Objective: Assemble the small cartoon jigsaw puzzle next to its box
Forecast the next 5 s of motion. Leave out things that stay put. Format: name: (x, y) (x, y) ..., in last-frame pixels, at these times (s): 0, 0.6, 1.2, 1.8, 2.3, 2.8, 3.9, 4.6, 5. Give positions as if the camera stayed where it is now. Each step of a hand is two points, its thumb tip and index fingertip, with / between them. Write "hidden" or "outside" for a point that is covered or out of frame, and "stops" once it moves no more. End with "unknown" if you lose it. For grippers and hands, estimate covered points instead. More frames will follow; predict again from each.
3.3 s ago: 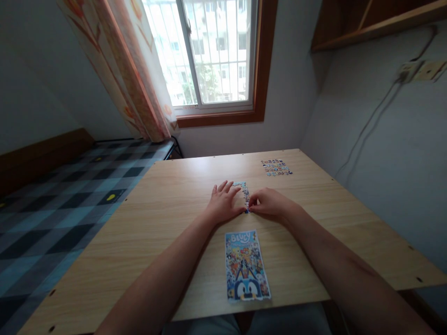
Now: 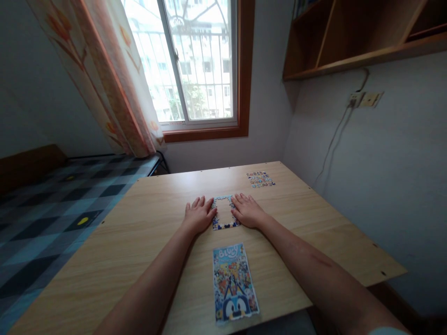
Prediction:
left hand: (215, 209)/(212, 199) (210, 204)/(206, 199) (208, 205)/(207, 201) stops

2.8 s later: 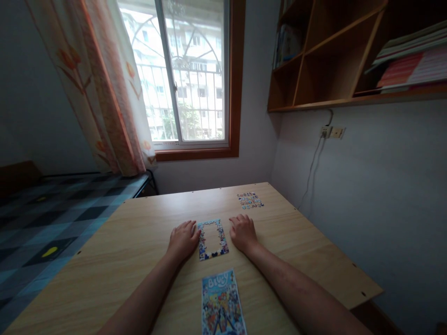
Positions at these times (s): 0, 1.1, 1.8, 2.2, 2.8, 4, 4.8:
right hand: (233, 228)/(229, 221) (254, 215)/(255, 214) (253, 213)/(252, 210) (257, 211)/(257, 202) (267, 207)/(266, 201) (259, 200)/(258, 198) (258, 202)/(259, 200)

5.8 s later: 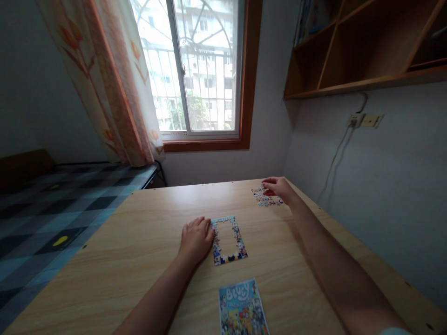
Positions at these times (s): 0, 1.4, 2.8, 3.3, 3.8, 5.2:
light blue jigsaw piece: (263, 187) (228, 220) (233, 209) (287, 176) hidden (278, 196)
right hand: (261, 184)/(261, 183) (231, 220)/(227, 219) (234, 209)/(232, 209) (287, 172)/(287, 169) unknown

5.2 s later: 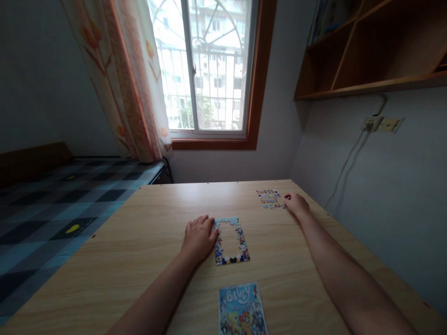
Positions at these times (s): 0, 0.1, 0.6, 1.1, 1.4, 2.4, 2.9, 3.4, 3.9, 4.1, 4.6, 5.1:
light blue jigsaw piece: (284, 198) (284, 198) (249, 199) (234, 217) (235, 220) (234, 220) stops
right hand: (286, 201)/(285, 199) (287, 200)/(285, 198) (249, 199)/(248, 191) (234, 217)/(236, 215) (235, 219)/(233, 219) (235, 218)/(232, 219) (231, 224)/(229, 224) (241, 210)/(233, 210) (236, 221)/(228, 223) (235, 222)/(229, 224) (247, 202)/(241, 203) (275, 191)/(271, 190)

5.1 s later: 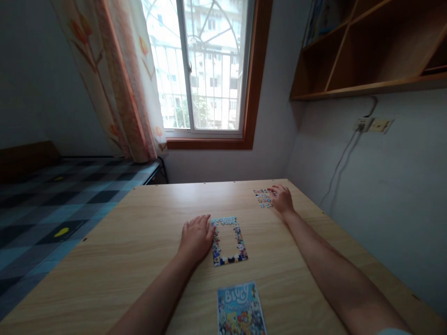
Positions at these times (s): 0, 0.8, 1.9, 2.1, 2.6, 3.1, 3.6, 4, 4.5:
light blue jigsaw piece: hidden (261, 193) (261, 194) (261, 194) (260, 184) (219, 213) (215, 223) (219, 219) (220, 226)
right hand: (272, 191)/(268, 189) (261, 192)/(261, 191) (261, 196)/(261, 197) (261, 197)/(261, 197) (258, 184)/(259, 184) (220, 214)/(216, 213) (219, 224)/(213, 222) (221, 220)/(217, 219) (222, 226)/(218, 225)

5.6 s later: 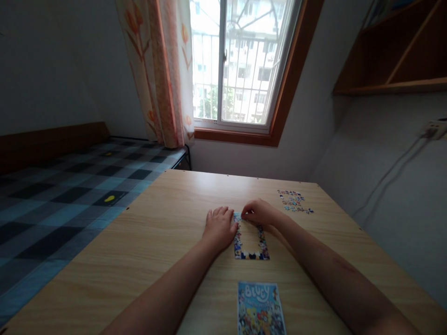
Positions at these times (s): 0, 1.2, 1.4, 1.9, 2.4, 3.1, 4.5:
left hand: (236, 222)/(235, 212) (244, 224)/(248, 221) (244, 223)/(248, 221) (241, 221)/(246, 216) (241, 224)/(249, 223) stops

